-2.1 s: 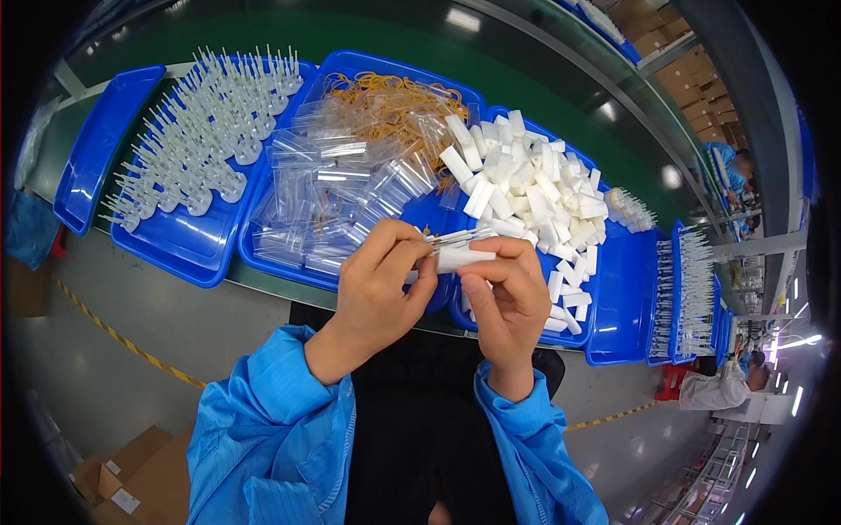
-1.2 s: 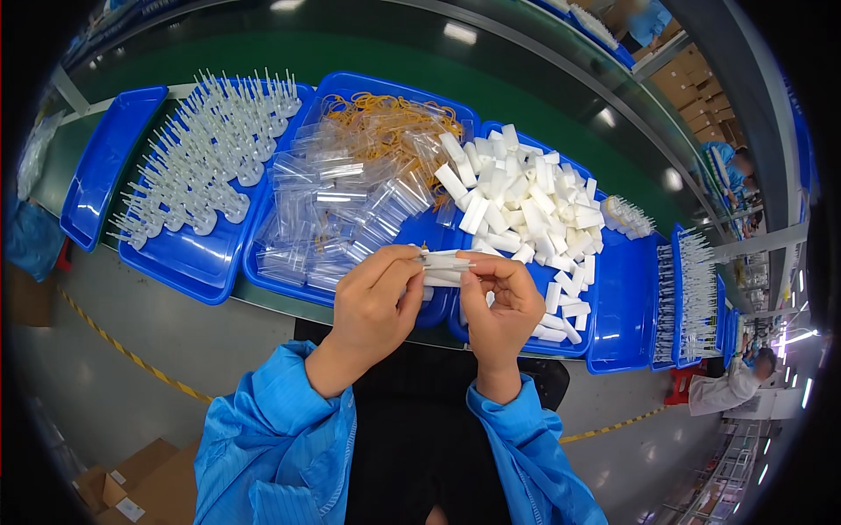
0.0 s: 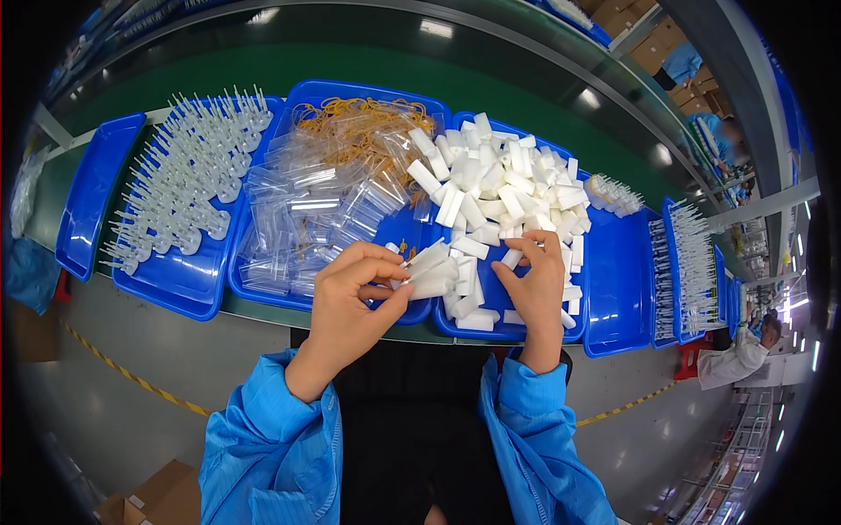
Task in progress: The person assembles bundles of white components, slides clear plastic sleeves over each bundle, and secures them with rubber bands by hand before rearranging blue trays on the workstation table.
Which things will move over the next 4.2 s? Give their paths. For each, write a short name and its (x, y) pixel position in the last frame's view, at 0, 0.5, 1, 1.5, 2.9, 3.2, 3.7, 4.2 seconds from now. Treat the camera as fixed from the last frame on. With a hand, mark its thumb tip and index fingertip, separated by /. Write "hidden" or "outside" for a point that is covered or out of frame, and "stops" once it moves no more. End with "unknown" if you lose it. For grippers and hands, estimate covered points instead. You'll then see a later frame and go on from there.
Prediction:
white pronged holder with foam bundle: (423, 272) (422, 269) (415, 259) (418, 267) (415, 257) (413, 256) (415, 260) (419, 263)
white foam wedge: (513, 257) (436, 291) (436, 273) (433, 271) hidden hidden hidden hidden
white foam wedge: hidden hidden hidden hidden (424, 276) (431, 264) (438, 263) (440, 269)
left hand: (406, 286)/(407, 275) (414, 285)/(409, 276) (401, 273)/(398, 263) (402, 285)/(406, 258) (404, 274)/(404, 265) (396, 269)/(393, 259) stops
right hand: (504, 266)/(511, 245) (448, 291)/(450, 278) (451, 265)/(458, 253) (449, 282)/(457, 264) (442, 284)/(443, 270) (447, 272)/(459, 260) (459, 274)/(467, 270) (462, 276)/(468, 272)

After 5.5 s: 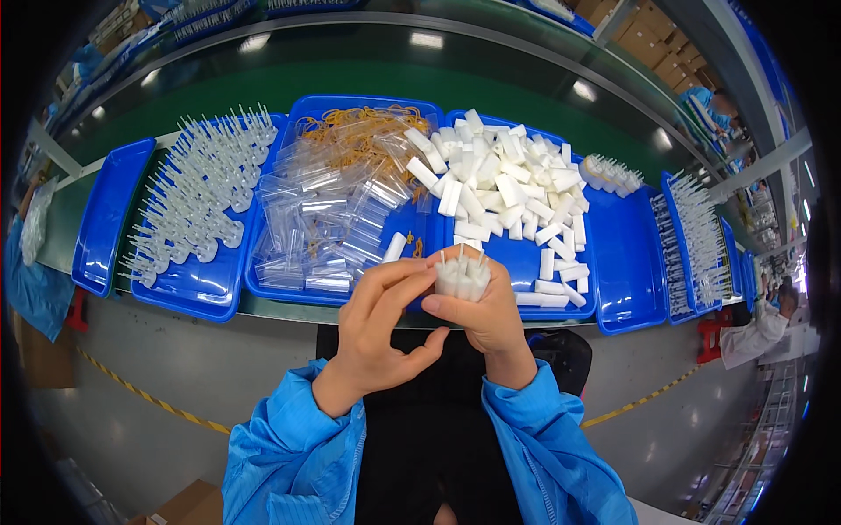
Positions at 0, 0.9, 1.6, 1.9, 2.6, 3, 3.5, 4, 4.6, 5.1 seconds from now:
white pronged holder with foam bundle: (463, 278) (447, 320) (356, 317) (356, 317) (395, 307) (405, 298) (404, 301) stops
clear plastic sleeve: hidden hidden hidden hidden (495, 256) (498, 286) (443, 345) (444, 358) (488, 310) (456, 312)
left hand: (437, 320)/(437, 272) (432, 346)/(413, 275) (366, 337)/(341, 279) (364, 340)/(343, 280) (394, 337)/(388, 283) (410, 322)/(402, 286) (416, 323)/(413, 291) (406, 317)/(399, 295) (411, 318)/(405, 293) (417, 323)/(409, 297)
right hand: (424, 303)/(428, 263) (396, 327)/(421, 303) (381, 257)/(379, 236) (384, 259)/(378, 240) (481, 272)/(486, 244) (503, 302)/(496, 279) (459, 349)/(446, 323) (455, 359)/(439, 343) (492, 317)/(487, 294) (471, 313)/(470, 294)

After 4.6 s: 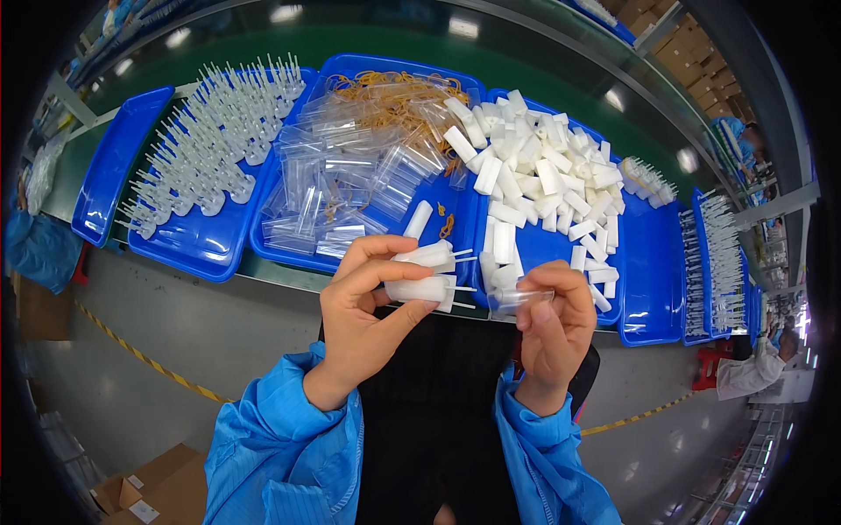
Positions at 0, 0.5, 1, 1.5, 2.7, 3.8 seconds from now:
white pronged holder with foam bundle: (422, 277) (420, 280) (423, 281) (426, 278) (424, 281) (450, 269)
clear plastic sleeve: (520, 301) (483, 300) (477, 295) (471, 289) (467, 291) (474, 256)
left hand: (433, 300)/(430, 270) (438, 307)/(434, 276) (439, 303)/(440, 280) (432, 298)/(443, 283) (438, 300)/(438, 276) (443, 293)/(440, 265)
right hand: (524, 309)/(522, 283) (501, 302)/(501, 281) (497, 301)/(499, 282) (495, 292)/(499, 272) (491, 304)/(500, 285) (426, 297)/(512, 228)

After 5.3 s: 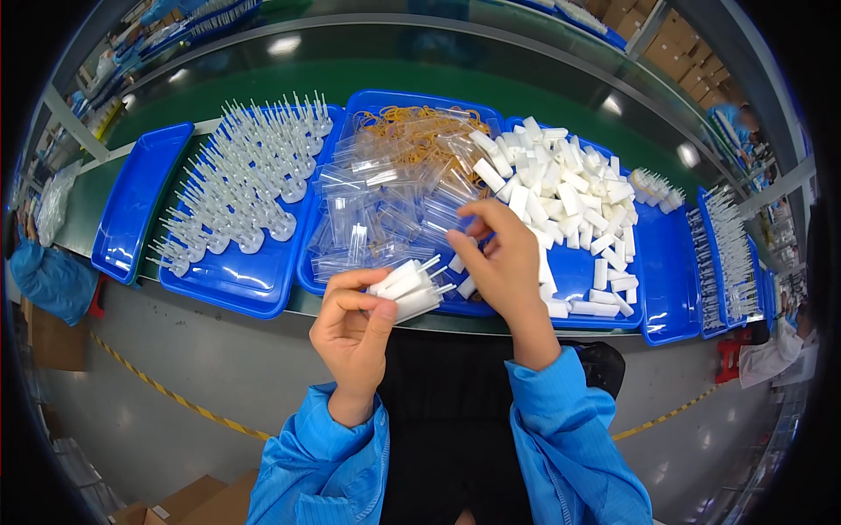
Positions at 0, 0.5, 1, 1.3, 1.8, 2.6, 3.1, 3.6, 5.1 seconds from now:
white pronged holder with foam bundle: (406, 291) (446, 295) (456, 305) (456, 309) (461, 307) (461, 308) (476, 298) (481, 294) (369, 272)
clear plastic sleeve: (444, 220) (518, 260) (523, 336) (524, 297) (516, 316) (506, 313) (516, 284) (487, 292) hidden
left hand: (398, 305)/(383, 303) (450, 323)/(432, 322) (466, 324)/(457, 302) (462, 321)/(458, 296) (470, 322)/(466, 298) (465, 320)/(471, 301) (471, 320)/(467, 281) (486, 317)/(461, 286) (349, 289)/(337, 271)
right hand: (453, 245)/(463, 222) (510, 275)/(532, 259) (509, 348)/(515, 318) (524, 319)/(520, 285) (523, 324)/(527, 302) (510, 321)/(518, 302) (473, 328)/(531, 264) (459, 325)/(505, 266) (437, 275)/(440, 247)

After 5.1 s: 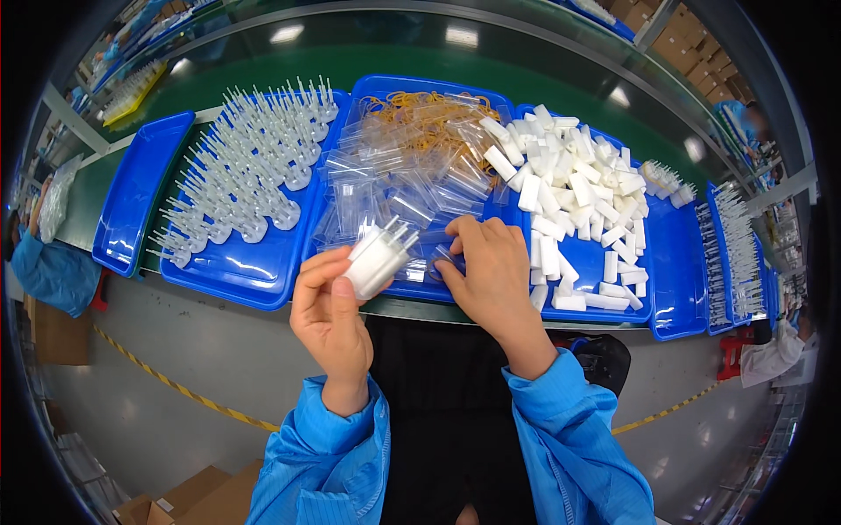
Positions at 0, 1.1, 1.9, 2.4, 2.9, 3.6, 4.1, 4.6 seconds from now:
white pronged holder with foam bundle: (376, 262) (441, 281) (464, 294) (460, 294) (456, 290) (489, 276) (499, 287) (492, 287)
clear plastic sleeve: (447, 257) (526, 292) (538, 283) (508, 298) (497, 293) (513, 264) (517, 272) (498, 286)
left hand: (356, 280)/(343, 261) (440, 296)/(429, 268) (479, 315)/(468, 288) (472, 314)/(469, 288) (475, 304)/(475, 283) (487, 304)/(491, 267) (499, 308)/(488, 277) (504, 316)/(469, 275)
right hand: (445, 265)/(448, 237) (508, 305)/(511, 284) (560, 263)/(549, 261) (535, 285)/(532, 274) (521, 286)/(524, 273) (468, 309)/(544, 230) (477, 314)/(536, 236) (476, 313)/(518, 250)

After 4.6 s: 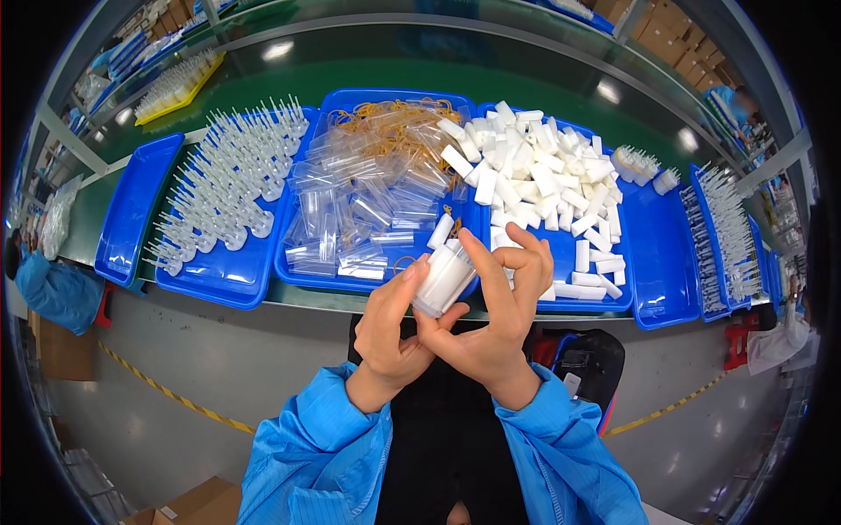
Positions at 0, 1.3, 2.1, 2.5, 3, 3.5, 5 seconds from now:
white pronged holder with foam bundle: (444, 278) (358, 269) (404, 269) (432, 263) (437, 252) (427, 262) (427, 269)
clear plastic sleeve: hidden (420, 228) (509, 293) (456, 268) (481, 266) (491, 264) (486, 251)
left hand: (464, 308)/(414, 265) (353, 285)/(340, 272) (416, 291)/(402, 263) (418, 282)/(416, 266) (439, 281)/(424, 248) (428, 280)/(414, 262) (438, 290)/(426, 265)
right hand: (433, 305)/(464, 239) (437, 252)/(446, 237) (501, 321)/(481, 291) (454, 294)/(456, 269) (471, 295)/(467, 270) (497, 289)/(480, 282) (507, 276)/(517, 247)

